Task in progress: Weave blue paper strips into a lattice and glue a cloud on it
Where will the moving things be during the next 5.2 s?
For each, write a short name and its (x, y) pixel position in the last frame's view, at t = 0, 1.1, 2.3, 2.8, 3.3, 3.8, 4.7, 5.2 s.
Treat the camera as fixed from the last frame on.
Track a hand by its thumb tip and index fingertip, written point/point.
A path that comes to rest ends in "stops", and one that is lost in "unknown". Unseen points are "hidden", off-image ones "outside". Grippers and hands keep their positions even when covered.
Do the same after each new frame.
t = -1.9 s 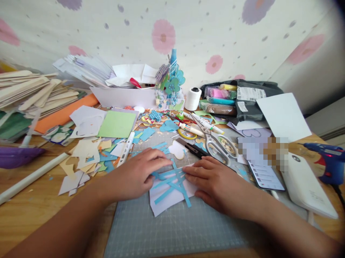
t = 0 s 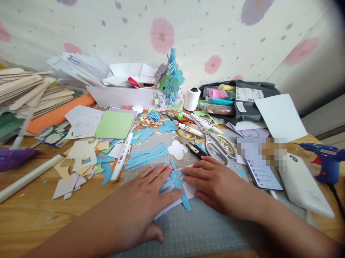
blue paper strip: hidden hidden hidden (151, 153) (150, 154) (158, 153) (193, 174) (190, 191)
left hand: (156, 236)/(182, 194) (150, 233)/(175, 199) (153, 237)/(177, 193) (153, 172)/(156, 167) (145, 157)/(144, 161) (154, 157)/(153, 162) (166, 182)/(173, 182) (165, 186)/(175, 184)
right hand: (195, 192)/(182, 184) (194, 197)/(180, 185) (194, 195)/(181, 186) (199, 182)/(185, 174) (201, 175)/(191, 171) (204, 171)/(191, 164) (211, 163)/(206, 166) (206, 178)/(200, 183)

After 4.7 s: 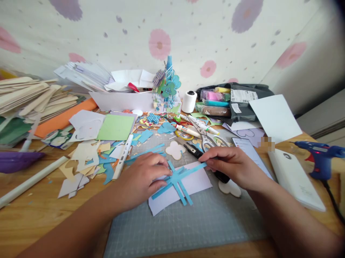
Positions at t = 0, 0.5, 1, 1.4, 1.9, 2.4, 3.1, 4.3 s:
blue paper strip: (189, 171) (186, 187) (178, 193) (179, 198) (180, 196) (180, 195) (175, 183) (177, 180)
left hand: (164, 180)/(171, 180) (163, 184)/(173, 182) (164, 185)/(172, 186) (164, 185)/(173, 185) (166, 186)/(174, 183) (169, 187)/(173, 182) (172, 192)/(173, 183) (168, 181)/(174, 180)
right hand: (205, 160)/(200, 163) (202, 175)/(195, 180) (197, 185)/(187, 189) (197, 189)/(190, 197) (200, 209)/(203, 222) (200, 205)/(194, 207) (187, 180)/(184, 182) (195, 171)/(187, 169)

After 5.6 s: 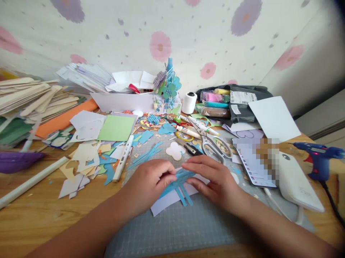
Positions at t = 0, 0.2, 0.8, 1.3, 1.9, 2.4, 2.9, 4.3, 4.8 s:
blue paper strip: (179, 173) (183, 176) (183, 175) (188, 172) (185, 166) (180, 169) (178, 170) (178, 175) (179, 174)
left hand: (174, 175)/(173, 180) (175, 179)/(176, 181) (174, 173)/(177, 178) (168, 195)/(175, 192) (163, 217)/(175, 193) (163, 221)/(175, 195) (166, 223)/(176, 196) (170, 221)/(177, 196) (169, 220)/(177, 196)
right hand: (191, 178)/(183, 167) (189, 178)/(183, 179) (190, 174)/(189, 181) (205, 166)/(198, 166) (203, 168)/(194, 167) (198, 167)/(191, 169) (194, 164)/(188, 166) (196, 178)/(190, 183) (199, 172)/(188, 173)

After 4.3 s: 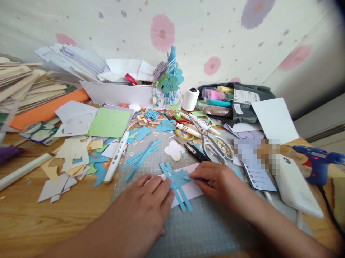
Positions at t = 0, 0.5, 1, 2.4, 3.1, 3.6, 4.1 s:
blue paper strip: (177, 177) (178, 176) (178, 177) (188, 183) (185, 172) (184, 174) (185, 176)
right hand: (197, 181)/(190, 187) (200, 174)/(188, 176) (196, 182)/(192, 189) (204, 186)/(190, 187) (203, 173)/(196, 176) (204, 177)/(199, 183) (206, 178)/(203, 185)

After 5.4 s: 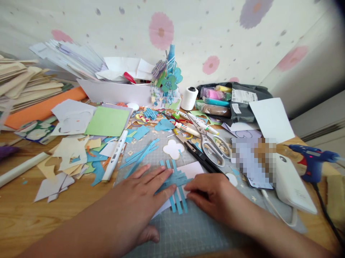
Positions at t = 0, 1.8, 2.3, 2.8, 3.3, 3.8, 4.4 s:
blue paper strip: hidden (145, 151) (147, 150) (154, 151) (167, 168) (169, 171) (158, 159)
left hand: (150, 233)/(176, 192) (152, 187)/(162, 189) (144, 156)/(138, 158) (148, 156)/(147, 159) (162, 172)/(160, 173) (161, 167)/(155, 175) (145, 151)/(141, 157)
right hand: (189, 194)/(183, 196) (183, 196)/(173, 188) (201, 176)/(190, 164) (197, 173)/(188, 165) (176, 165)/(174, 166) (174, 172)/(175, 175) (177, 165)/(176, 170)

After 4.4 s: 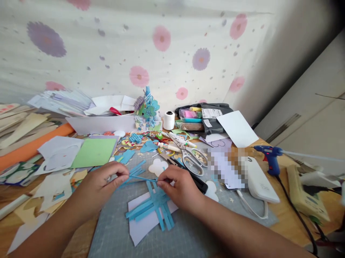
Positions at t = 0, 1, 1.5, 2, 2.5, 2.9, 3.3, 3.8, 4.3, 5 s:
woven blue paper strip lattice: (156, 201) (159, 202) (158, 203) (158, 203) (157, 208) (155, 218) (154, 212) stops
blue paper strip: (141, 178) (161, 203) (160, 224) (159, 227) (161, 225) (161, 245) (166, 236) (164, 239) (163, 237) (166, 237)
left hand: (131, 174)/(128, 180) (147, 210)/(143, 215) (138, 228)/(139, 225) (131, 243)/(140, 233) outside/(141, 229) outside/(140, 238) (133, 255)/(143, 241) (135, 251)/(142, 244) (134, 243)/(140, 244) (142, 241)/(145, 242)
right hand: (160, 182)/(159, 187) (178, 209)/(171, 215) (175, 234)/(168, 238) (176, 239)/(168, 247) (177, 234)/(169, 241) (178, 251)/outside (184, 238)/(175, 246) (179, 239)/(168, 246) (177, 238)/(167, 247) (186, 250)/(171, 253)

